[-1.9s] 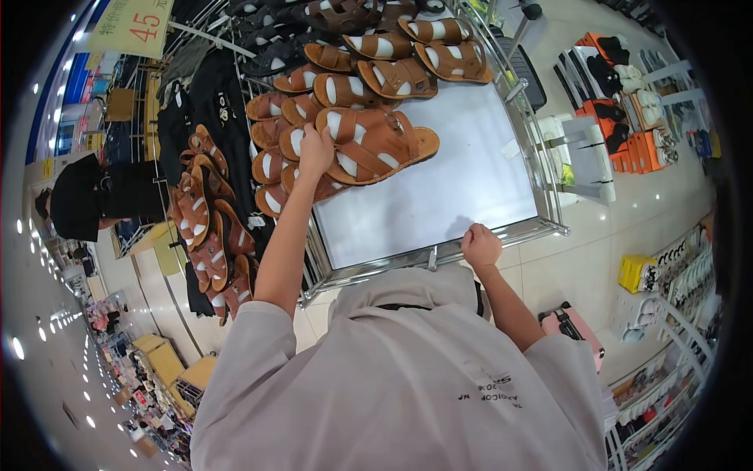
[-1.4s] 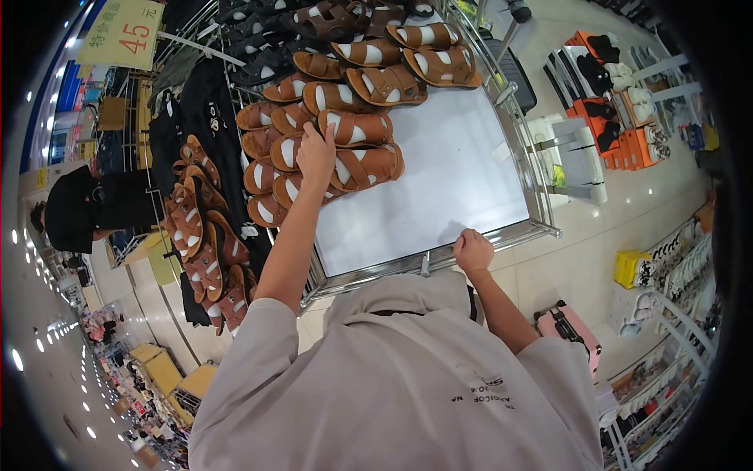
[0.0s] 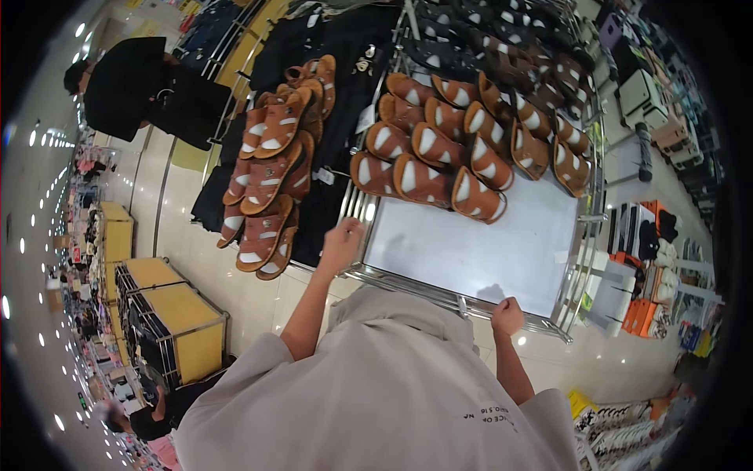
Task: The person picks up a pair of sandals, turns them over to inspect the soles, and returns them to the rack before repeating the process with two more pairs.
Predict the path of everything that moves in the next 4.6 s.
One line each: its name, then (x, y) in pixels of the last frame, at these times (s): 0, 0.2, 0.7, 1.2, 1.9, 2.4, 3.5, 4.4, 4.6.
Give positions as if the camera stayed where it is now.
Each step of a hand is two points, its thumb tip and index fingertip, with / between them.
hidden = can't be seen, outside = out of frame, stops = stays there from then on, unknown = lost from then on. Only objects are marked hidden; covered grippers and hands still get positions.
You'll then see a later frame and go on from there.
tan sandal pair with black soles: (273, 125) (273, 125) (273, 125) (273, 125) (277, 122) (274, 122) (254, 118) (502, 208) (506, 235)
left hand: (359, 228)/(357, 226) (277, 201)/(282, 200) (235, 155)/(236, 155) (243, 146)/(237, 141) (253, 142)/(249, 142) (249, 138)/(255, 141) (211, 138)/(213, 140) (434, 144)/(447, 145) (464, 175)/(475, 179)

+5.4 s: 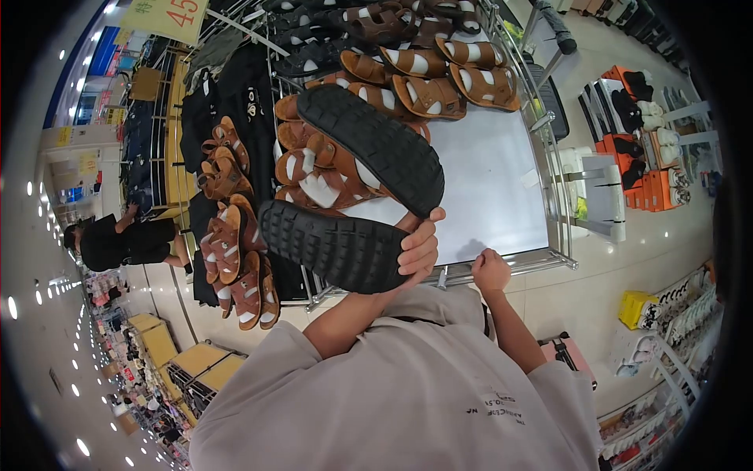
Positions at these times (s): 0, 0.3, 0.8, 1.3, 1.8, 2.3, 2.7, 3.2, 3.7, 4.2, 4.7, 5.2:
brown cross-strap sandal pair: (348, 168) (348, 168) (348, 168) (348, 168) (348, 168) (348, 168) (348, 168) (348, 168) (348, 168) (348, 168) (348, 168) (390, 158)
tan sandal pair with black soles: (351, 198) (339, 200) (321, 208) (447, 232) (465, 198) (456, 151) stops
left hand: (421, 212)/(437, 215) (400, 223)/(424, 228) (390, 241)/(426, 248) (385, 200)/(389, 204) (412, 168)/(406, 177) (421, 125)/(406, 130) (426, 125)/(403, 132) (423, 138)/(410, 142) (420, 137)/(413, 147) (370, 138)/(354, 142) (367, 148)/(357, 154) (374, 140)/(359, 144)

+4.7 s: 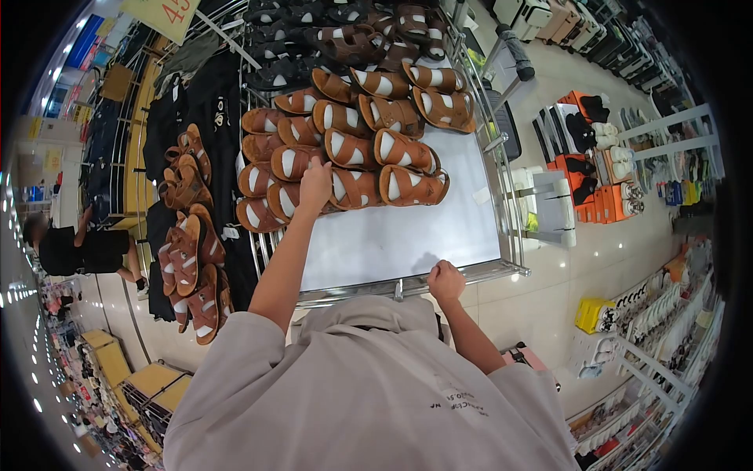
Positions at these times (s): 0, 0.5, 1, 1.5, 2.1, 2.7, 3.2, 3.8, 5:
reddish-brown sandal pair with black soles: (179, 261) (179, 261) (179, 261) (179, 261) (179, 261) (179, 261) (178, 262) (167, 265) (429, 254)
left hand: (330, 163)/(320, 168) (338, 156)/(322, 159) (331, 156)/(325, 164) (326, 174)/(316, 176) (295, 297)/(295, 296) (219, 309)/(222, 307) (168, 288)/(180, 292) (154, 287)/(164, 288) (350, 271)/(356, 262)
right hand: (437, 267)/(438, 269) (437, 267)/(439, 269) (438, 266)/(438, 268) (448, 238)/(462, 226) (441, 179)/(438, 183) (443, 225)/(450, 216) (419, 266)/(420, 261) (412, 272)/(413, 269) (509, 223)/(501, 208)

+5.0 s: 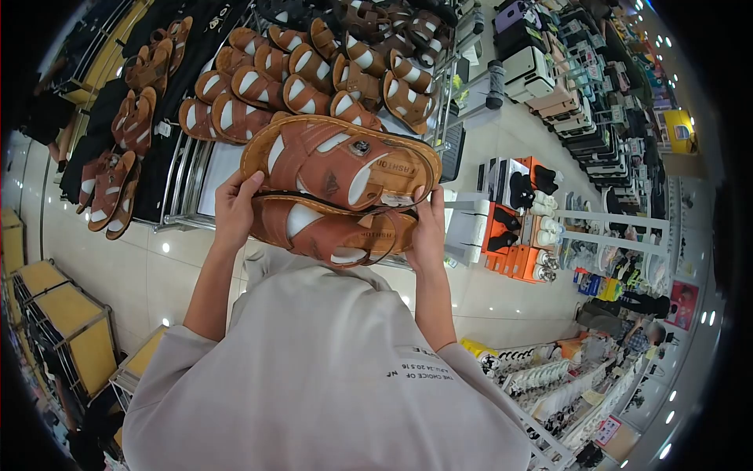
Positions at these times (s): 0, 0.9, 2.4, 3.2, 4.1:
reddish-brown sandal pair with black soles: (335, 192) (280, 231) (380, 157) (404, 142) (400, 145)
left hand: (257, 173)/(266, 170) (197, 82)/(263, 111) (359, 125)/(349, 125) (394, 130)/(377, 113) (284, 220)/(279, 217)
right hand: (422, 189)/(419, 178) (346, 326)/(330, 330) (405, 224)/(408, 219) (389, 239)/(391, 242) (371, 208)/(371, 207)

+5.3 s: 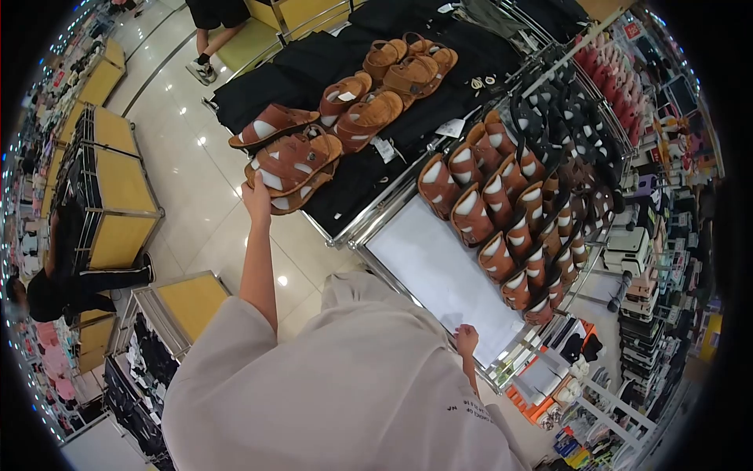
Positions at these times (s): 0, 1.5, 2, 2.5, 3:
reddish-brown sandal pair with logo: (286, 147) (287, 145) (415, 251) (443, 258) (432, 259)
left hand: (255, 173)/(255, 181) (237, 148)/(239, 148) (362, 207)/(371, 201) (391, 199)/(400, 193) (388, 205)/(396, 188)
right hand: (463, 326)/(462, 324) (451, 299)/(450, 297) (481, 247)/(474, 231) (501, 285)/(502, 266) (487, 295)/(486, 282)

